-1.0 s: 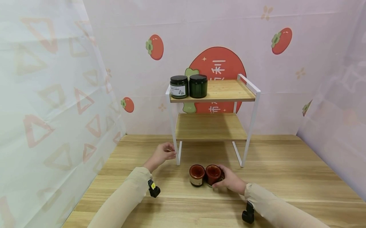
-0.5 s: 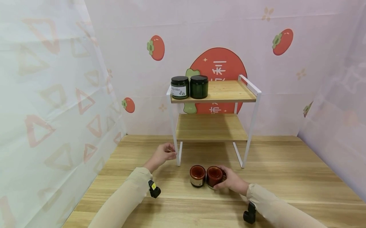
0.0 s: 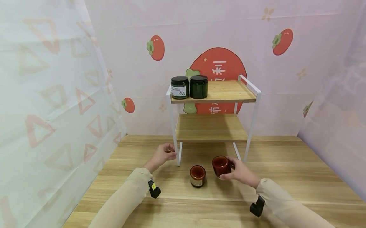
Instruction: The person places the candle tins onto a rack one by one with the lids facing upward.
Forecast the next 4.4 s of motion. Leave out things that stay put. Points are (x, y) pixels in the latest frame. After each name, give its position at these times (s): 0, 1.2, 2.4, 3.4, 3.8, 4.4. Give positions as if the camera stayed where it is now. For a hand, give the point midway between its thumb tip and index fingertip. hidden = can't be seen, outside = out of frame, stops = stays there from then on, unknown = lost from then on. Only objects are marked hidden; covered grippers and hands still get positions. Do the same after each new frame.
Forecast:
amber candle jar with silver lid: (221, 167) (224, 161) (224, 147) (227, 109) (224, 89) (221, 76)
right hand: (222, 169) (226, 158) (224, 144) (226, 104) (223, 83) (220, 69)

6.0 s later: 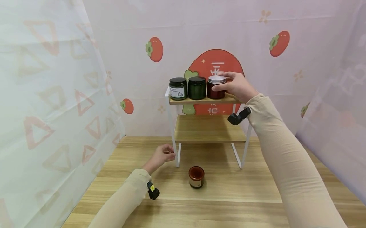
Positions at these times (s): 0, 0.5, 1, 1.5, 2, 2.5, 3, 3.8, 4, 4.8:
right hand: (216, 80) (216, 80) (217, 78) (221, 72) (229, 65) (222, 83) (212, 112) (197, 157) (196, 161) (196, 171)

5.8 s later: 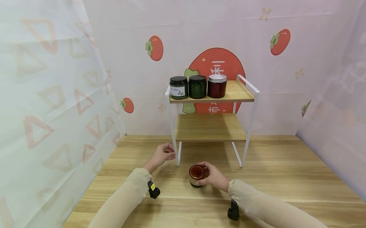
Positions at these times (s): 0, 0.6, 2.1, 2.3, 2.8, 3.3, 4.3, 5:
amber candle jar with black lid and tan label: (197, 175) (197, 175) (201, 176) (205, 171) (211, 164) (210, 163) (222, 137) (234, 103)
right hand: (196, 176) (197, 178) (201, 178) (204, 174) (210, 160) (209, 162) (221, 133) (235, 96)

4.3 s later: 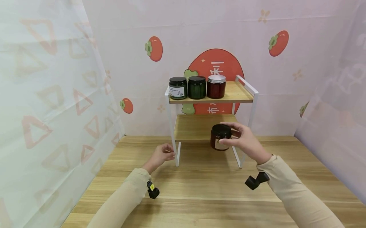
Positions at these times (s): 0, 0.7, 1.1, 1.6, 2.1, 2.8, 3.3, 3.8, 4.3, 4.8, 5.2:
amber candle jar with black lid and tan label: (221, 137) (233, 103) (237, 87) (239, 75) (240, 72) (237, 80) (237, 83) (236, 85) stops
right hand: (220, 133) (234, 97) (238, 80) (240, 68) (239, 65) (237, 74) (235, 77) (234, 78) (233, 79) (234, 80) (235, 77)

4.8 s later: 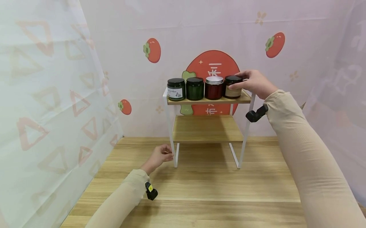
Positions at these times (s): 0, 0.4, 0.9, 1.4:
right hand: (231, 81) (232, 78) (237, 73) (241, 72)

